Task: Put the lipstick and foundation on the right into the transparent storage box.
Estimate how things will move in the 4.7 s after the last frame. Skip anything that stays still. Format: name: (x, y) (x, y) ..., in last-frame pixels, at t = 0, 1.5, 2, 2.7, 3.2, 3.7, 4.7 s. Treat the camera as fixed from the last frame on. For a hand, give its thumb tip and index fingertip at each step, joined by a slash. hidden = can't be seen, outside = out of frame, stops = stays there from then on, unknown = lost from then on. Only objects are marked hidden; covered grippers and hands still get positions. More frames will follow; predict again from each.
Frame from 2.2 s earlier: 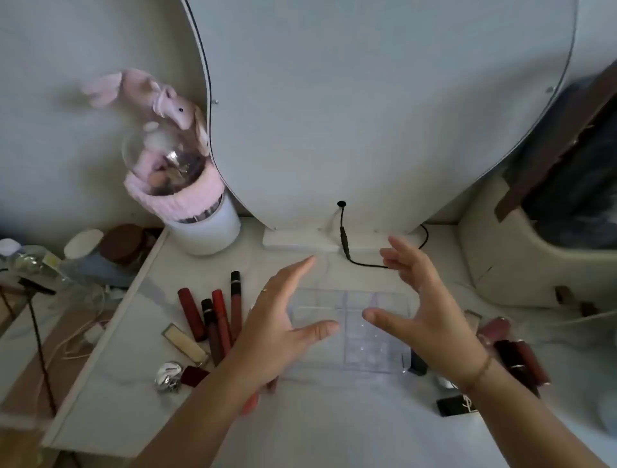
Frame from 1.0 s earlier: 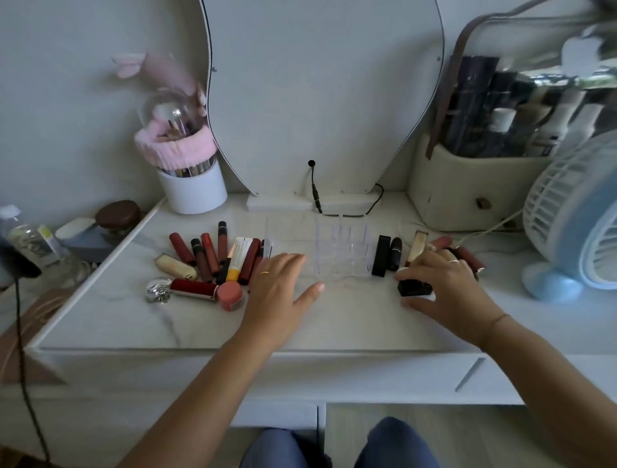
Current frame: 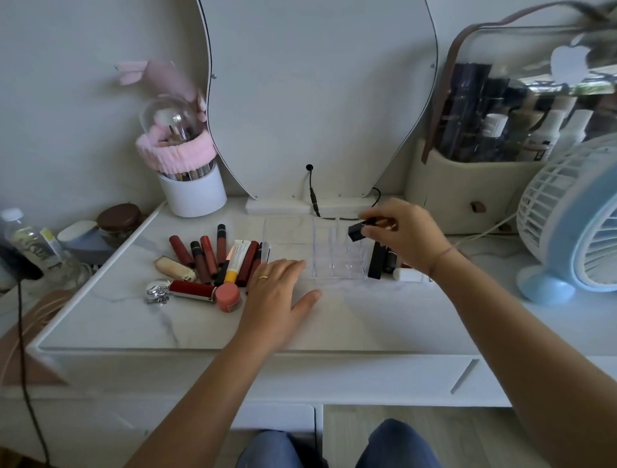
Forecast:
black and gold square lipstick: (362, 230) (325, 237) stops
peach lipstick with silver cap: (426, 254) (426, 254) (424, 256) (357, 248) (346, 247) (349, 245) (324, 260)
right hand: (363, 229)/(358, 215) (425, 259)/(426, 250) (419, 258)/(422, 256) (360, 250)/(356, 231) (342, 232)/(342, 232) (332, 250)/(340, 243) (321, 250)/(325, 244)

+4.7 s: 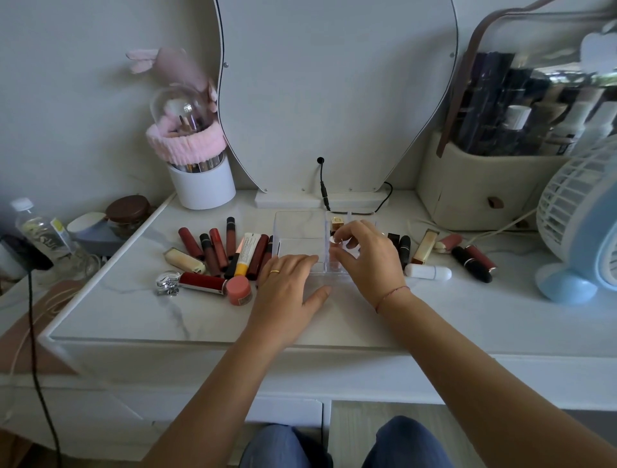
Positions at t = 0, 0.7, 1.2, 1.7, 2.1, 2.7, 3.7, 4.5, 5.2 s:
beige and gold foundation tube: (425, 246) (425, 246) (429, 234) (403, 182) (367, 212) stops
white bullet lipstick: (428, 273) (428, 273) (428, 273) (428, 273) (428, 273) (428, 273) (375, 219) (371, 230) (371, 230)
right hand: (333, 244)/(337, 238) (422, 248)/(434, 229) (407, 257)/(419, 209) (398, 177)/(405, 155) (364, 203)/(360, 186) (405, 247)/(404, 232) (368, 219)/(373, 209) (382, 260)/(394, 226) (385, 262)/(394, 217)

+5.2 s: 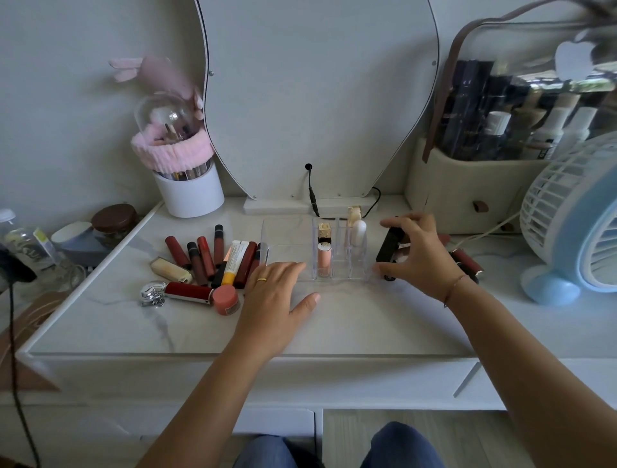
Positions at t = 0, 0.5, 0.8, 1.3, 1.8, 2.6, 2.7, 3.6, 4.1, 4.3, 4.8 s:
long black rectangular lipstick: (389, 248) (387, 220) (345, 183) (319, 217) stops
black bullet lipstick: (390, 273) (390, 273) (390, 273) (390, 273) (390, 273) (390, 273) (390, 273) (389, 253) (335, 195) (331, 206) (331, 216)
right hand: (373, 267)/(381, 222) (382, 216)/(389, 181) (345, 173)/(346, 152) (317, 211)/(315, 200) (319, 214)/(317, 206) (337, 199)/(336, 193) (362, 205)/(361, 196) (391, 247)/(386, 230) (340, 187)/(335, 173) (335, 197)/(330, 185) (332, 207)/(326, 199)

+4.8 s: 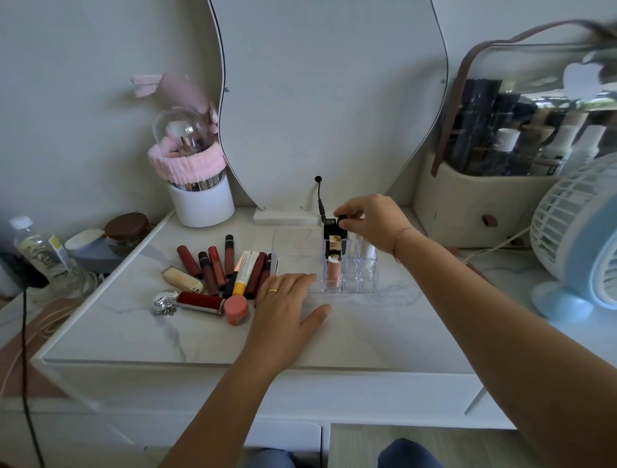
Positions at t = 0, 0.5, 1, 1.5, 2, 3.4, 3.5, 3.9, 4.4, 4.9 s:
pink lipstick with silver cap: hidden hidden (446, 255) (424, 256) (415, 249) (353, 271) stops
black bullet lipstick: hidden (467, 280) (467, 280) (467, 280) (467, 280) (467, 280) (467, 280) (470, 283) (390, 233) (353, 240)
right hand: (342, 220)/(336, 212) (427, 244)/(432, 229) (431, 258)/(444, 255) (419, 260)/(415, 237) (406, 258)/(413, 255) (449, 271)/(458, 259) (467, 283)/(474, 271) (467, 295)/(472, 281) (395, 217)/(398, 203) (352, 230)/(353, 220)

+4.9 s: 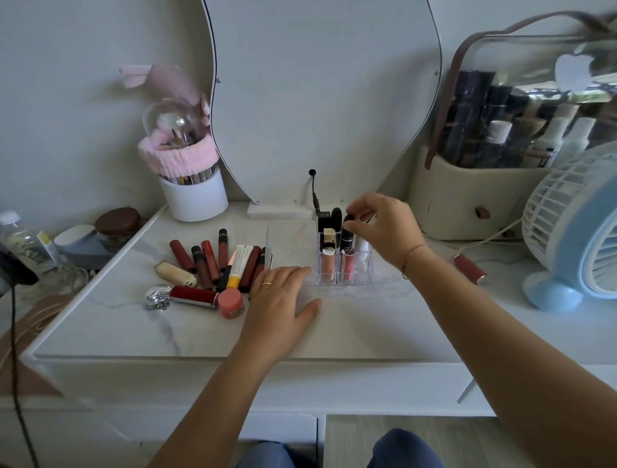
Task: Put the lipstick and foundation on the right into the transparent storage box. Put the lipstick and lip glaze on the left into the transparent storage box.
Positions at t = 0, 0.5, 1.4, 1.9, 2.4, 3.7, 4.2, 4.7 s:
dark rose lipstick with silver cap: (469, 268) (447, 264) (406, 256) (367, 256) (362, 264) stops
coral lip glaze with black cap: (223, 250) (223, 250) (223, 250) (223, 250) (223, 250) (226, 253) (237, 210) (284, 209)
left hand: (318, 294)/(310, 263) (318, 295)/(310, 264) (318, 295)/(310, 264) (318, 295)/(310, 263) (318, 294)/(310, 263) (242, 230)/(229, 229) (236, 183)/(232, 177) (287, 186)/(286, 175)
right hand: (346, 222)/(348, 213) (417, 241)/(426, 228) (395, 257)/(417, 241) (364, 245)/(370, 244) (355, 250)/(362, 249) (349, 278)/(366, 247) stops

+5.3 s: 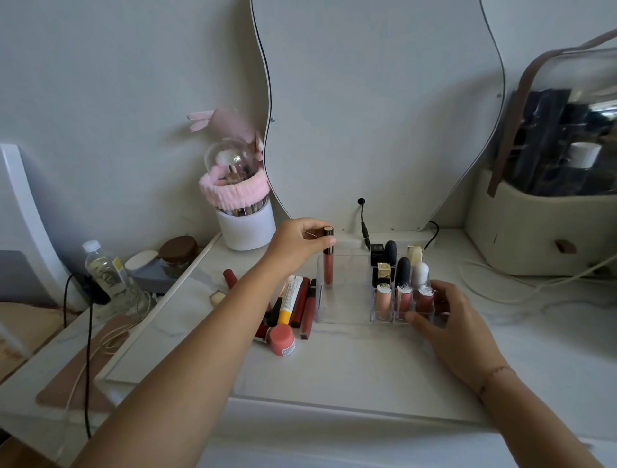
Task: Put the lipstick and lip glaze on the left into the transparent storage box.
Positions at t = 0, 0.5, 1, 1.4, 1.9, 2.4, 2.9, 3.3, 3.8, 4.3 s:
bright red lip glaze tube: (262, 295) (262, 295) (262, 295) (262, 295) (262, 295) (262, 284) (259, 280) (263, 280) (274, 237) (339, 219)
left hand: (337, 238)/(333, 224) (330, 241)/(325, 225) (334, 243)/(329, 226) (249, 263)/(242, 251) (278, 289)/(256, 278) (273, 259)/(253, 256) (263, 256)/(258, 260) (278, 257)/(266, 260) (282, 211)/(278, 205) (346, 197)/(344, 183)

